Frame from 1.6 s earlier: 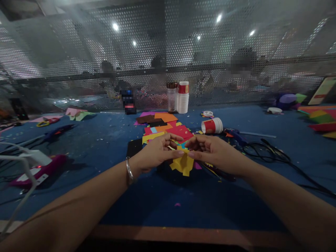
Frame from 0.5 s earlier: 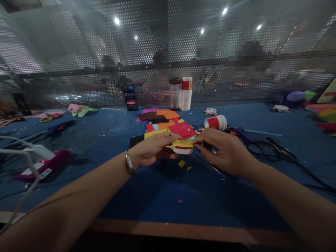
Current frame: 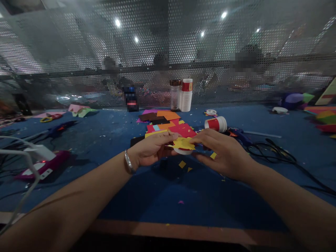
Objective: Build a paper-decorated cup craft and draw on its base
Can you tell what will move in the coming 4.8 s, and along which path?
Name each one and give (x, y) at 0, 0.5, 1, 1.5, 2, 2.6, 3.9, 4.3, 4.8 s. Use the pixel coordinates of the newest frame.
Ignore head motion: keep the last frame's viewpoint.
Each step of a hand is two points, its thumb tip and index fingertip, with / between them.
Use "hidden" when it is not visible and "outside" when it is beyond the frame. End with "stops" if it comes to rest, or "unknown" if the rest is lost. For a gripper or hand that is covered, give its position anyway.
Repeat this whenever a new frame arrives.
left hand: (178, 136)/(182, 137) (180, 125)/(183, 135) (183, 145)/(181, 144) (182, 143)/(180, 141) (184, 145)/(179, 142) (184, 148)/(180, 142) (186, 146)/(183, 142) stops
right hand: (197, 151)/(190, 144) (193, 145)/(193, 145) (190, 150)/(189, 151) (192, 148)/(195, 152) (193, 148)/(195, 152) (196, 137)/(198, 144) (200, 137)/(204, 144) (206, 133)/(209, 139) (206, 133)/(210, 139)

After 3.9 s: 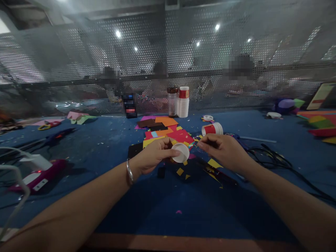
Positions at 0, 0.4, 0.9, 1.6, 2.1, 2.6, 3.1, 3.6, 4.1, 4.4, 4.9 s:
cut paper cup base with yellow paper decoration: (180, 153) (181, 151) (180, 150) (183, 157) (185, 156) (186, 156) (187, 159) stops
left hand: (184, 153)/(180, 148) (185, 152)/(180, 147) (184, 151)/(179, 146) (186, 159)/(184, 152) (188, 158)/(185, 152) (190, 158)/(188, 150) (190, 161)/(189, 153) (192, 163)/(188, 155) stops
right hand: (197, 143)/(201, 150) (203, 139)/(206, 145) (203, 139)/(206, 145) (200, 142)/(205, 148) (202, 142)/(207, 148) (197, 142)/(203, 150) (192, 147)/(196, 155) (192, 147)/(196, 154) (192, 147)/(196, 154) (192, 147)/(197, 154) (190, 147)/(195, 156)

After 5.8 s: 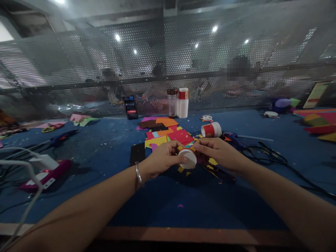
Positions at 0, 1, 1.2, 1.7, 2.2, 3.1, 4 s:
cut paper cup base with yellow paper decoration: (187, 159) (185, 151) (186, 153) (186, 156) (180, 148) (179, 145) (183, 153)
left hand: (190, 161)/(185, 153) (190, 155)/(178, 148) (190, 157)/(179, 149) (190, 162)/(188, 153) (183, 150)/(178, 145) (184, 146)/(178, 142) (187, 156)/(184, 150)
right hand: (190, 145)/(194, 156) (189, 146)/(192, 151) (192, 143)/(197, 152) (193, 145)/(197, 153) (194, 141)/(196, 146) (187, 154)/(194, 161) (193, 144)/(197, 151)

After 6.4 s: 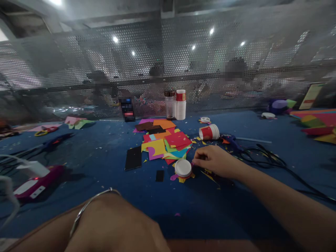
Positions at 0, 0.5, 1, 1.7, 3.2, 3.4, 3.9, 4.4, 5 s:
cut paper cup base with yellow paper decoration: (183, 169) (183, 168) (180, 161) (180, 158) (182, 169) (182, 171) stops
right hand: (193, 162)/(197, 168) (196, 158)/(199, 163) (196, 157)/(199, 162) (190, 159)/(194, 164) (197, 151)/(204, 157) (198, 152)/(205, 158) (200, 152)/(206, 157) stops

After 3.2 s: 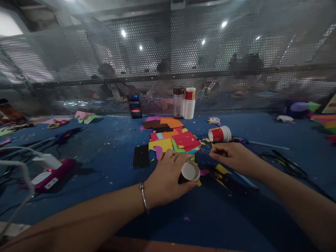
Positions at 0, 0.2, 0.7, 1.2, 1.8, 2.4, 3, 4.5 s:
dark blue pen: (245, 179) (245, 179) (245, 179) (245, 179) (245, 179) (245, 179) (245, 179) (212, 171)
left hand: (195, 185)/(194, 159) (194, 187)/(193, 160) (189, 178)/(185, 163) (164, 157)/(162, 160) (143, 152)/(141, 148) (146, 146)/(145, 142) (192, 193)/(191, 168) (184, 172)/(185, 166)
right hand: (208, 155)/(215, 161) (209, 156)/(215, 161) (211, 155)/(216, 161) (211, 154)/(217, 160) (211, 155)/(217, 160) (215, 154)/(219, 159) (229, 162)/(226, 162) (203, 174)/(194, 171)

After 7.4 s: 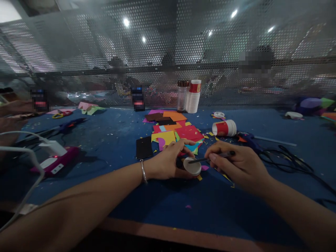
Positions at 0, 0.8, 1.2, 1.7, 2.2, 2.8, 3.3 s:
dark blue pen: (211, 157) (212, 160) (215, 160) (217, 160) (219, 158) (216, 155) (213, 156)
right hand: (209, 155)/(205, 161) (211, 156)/(207, 164) (212, 155)/(211, 166) (214, 154)/(214, 165) (217, 151)/(216, 162) (215, 151)/(212, 159) (213, 152)/(208, 158)

